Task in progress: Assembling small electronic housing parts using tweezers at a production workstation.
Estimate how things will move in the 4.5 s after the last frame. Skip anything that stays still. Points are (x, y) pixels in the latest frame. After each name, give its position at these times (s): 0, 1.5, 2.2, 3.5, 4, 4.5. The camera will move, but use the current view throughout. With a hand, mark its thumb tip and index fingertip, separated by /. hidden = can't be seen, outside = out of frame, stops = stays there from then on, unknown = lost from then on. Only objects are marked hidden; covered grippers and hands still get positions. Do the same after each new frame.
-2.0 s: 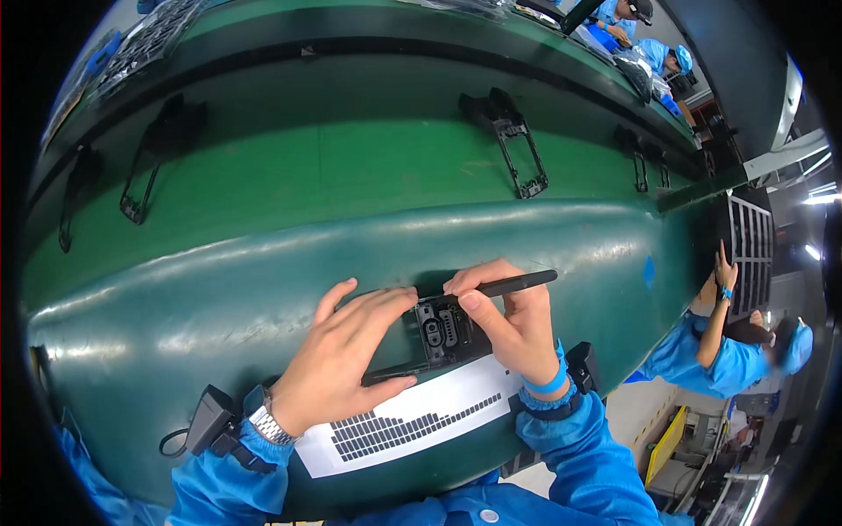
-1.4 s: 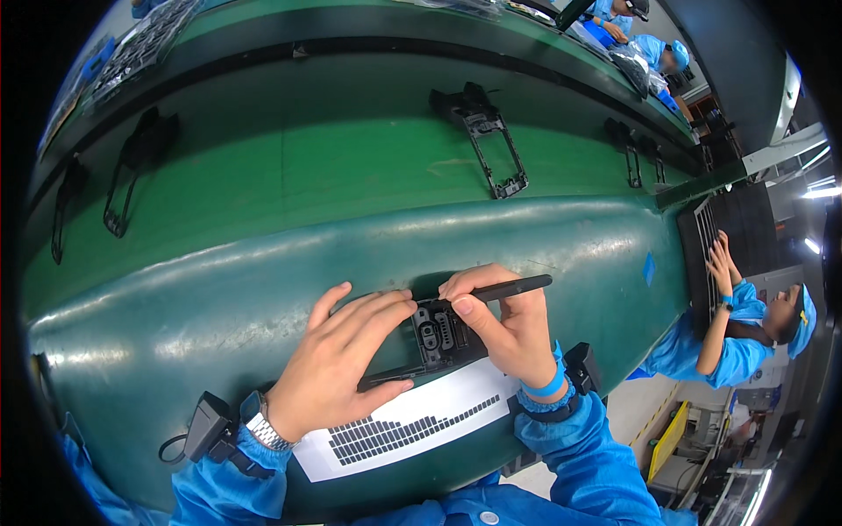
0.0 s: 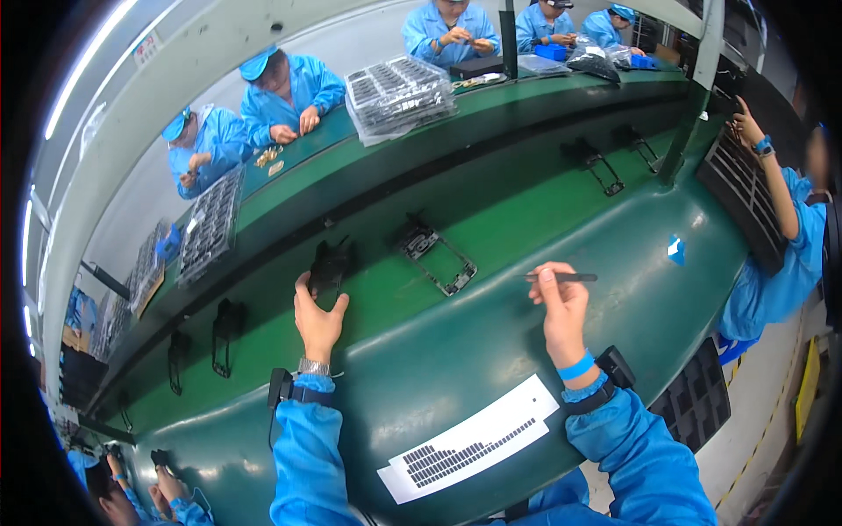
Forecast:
black tweezers: (562, 277) (503, 450) (503, 453) (526, 334) stops
black plastic housing frame: (328, 270) (271, 318) stops
black plastic housing frame: (437, 256) (437, 256) (437, 256) (469, 363) stops
left hand: (342, 296)/(307, 272) (450, 449)/(455, 385) unknown
right hand: (543, 269)/(536, 270) (480, 459)/(472, 446) (479, 460)/(474, 450) (496, 346)/(494, 338) stops

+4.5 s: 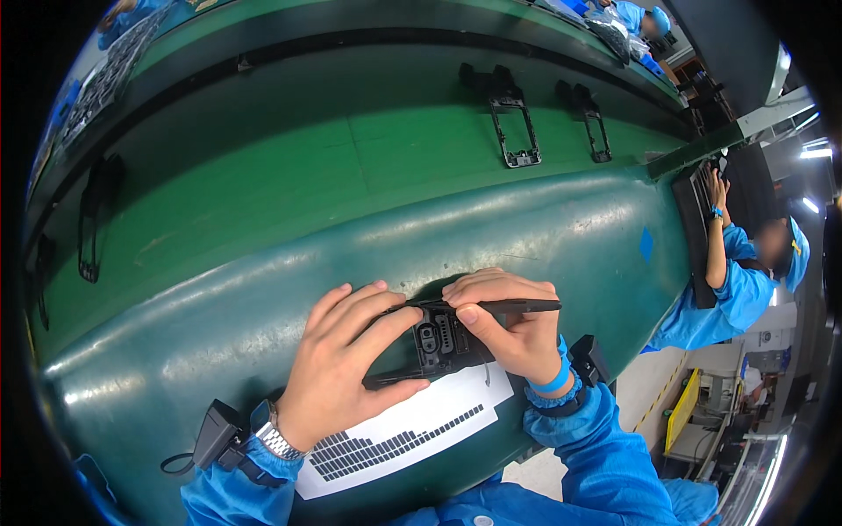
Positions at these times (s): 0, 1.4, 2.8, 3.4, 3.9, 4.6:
black tweezers: (505, 306) (575, 234) (477, 294) (484, 313) (484, 315) (506, 295)
black plastic housing frame: (426, 342) (296, 128) (74, 271) stops
black plastic housing frame: (509, 118) (509, 118) (400, 360) (400, 365) (402, 364) (408, 356)
left hand: (421, 385)/(413, 316) (274, 200)/(243, 141) (366, 351)/(358, 312) (403, 403)/(382, 326) (399, 400)/(390, 337) (395, 402)/(389, 340)
right hand: (455, 310)/(455, 296) (586, 226)/(566, 215) (427, 311)/(425, 301) (431, 329)/(430, 315) (431, 327)/(430, 315) (456, 302)/(451, 291)

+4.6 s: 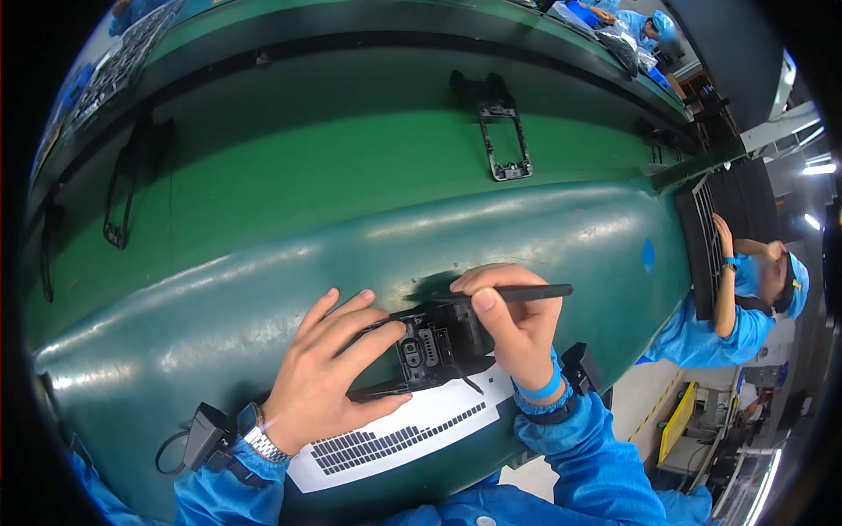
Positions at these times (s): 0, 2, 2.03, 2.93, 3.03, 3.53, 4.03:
black tweezers: (516, 293) (434, 432) (432, 431) (443, 443) (440, 443) (498, 430) (497, 286)
black plastic housing frame: (418, 350) (163, 173) stops
black plastic housing frame: (500, 128) (420, 348) (418, 348) (409, 349) (409, 349) (409, 346) (421, 337)
left hand: (402, 395)/(400, 333) (353, 332)/(371, 306) (355, 339)/(372, 315) (366, 433)/(384, 355) (365, 433)/(383, 356) (372, 422)/(364, 322) (416, 380)/(406, 305)
right hand: (469, 298)/(464, 288) (399, 443)/(394, 431) (398, 441)/(392, 429) (405, 446)/(399, 434) (405, 445)/(397, 433) (458, 433)/(452, 425) (452, 298)/(450, 290)

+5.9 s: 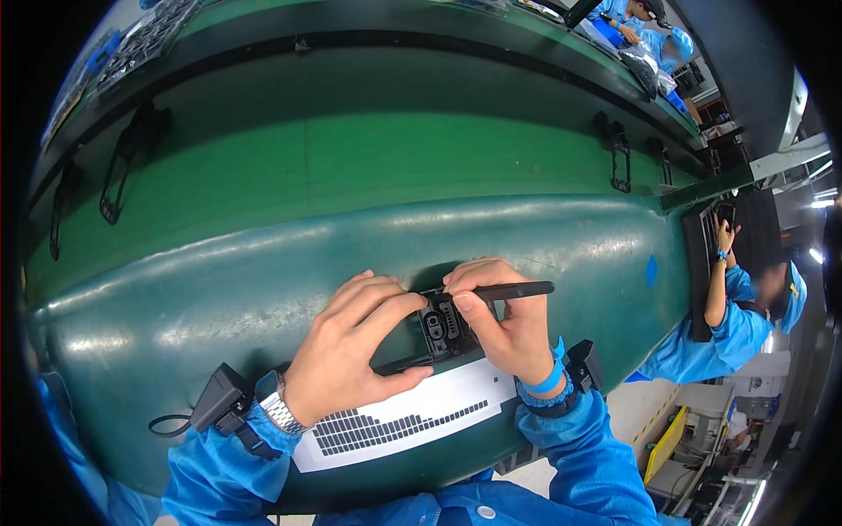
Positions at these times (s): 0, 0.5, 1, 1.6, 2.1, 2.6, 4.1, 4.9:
black tweezers: (499, 291) (497, 291) (547, 256) (545, 236) (534, 237) (444, 436) (528, 361) (610, 236)
black plastic housing frame: (429, 329) (425, 329) (420, 318) (257, 101) (232, 124) stops
black plastic housing frame: (616, 154) (616, 154) (616, 154) (616, 154) (616, 154) (616, 154) (616, 154) (492, 119)
left hand: (422, 368)/(421, 303) (424, 367)/(426, 304) (410, 369)/(421, 301) (272, 126)/(251, 85) (352, 371)/(382, 343) (384, 408)/(412, 377) (372, 413)/(403, 364) (458, 108)/(456, 92)
right hand: (450, 296)/(454, 286) (451, 296)/(456, 286) (529, 243)/(519, 238) (538, 215)/(521, 213) (507, 222)/(498, 216) (407, 442)/(401, 430) (466, 372)/(459, 356) (609, 215)/(597, 205)

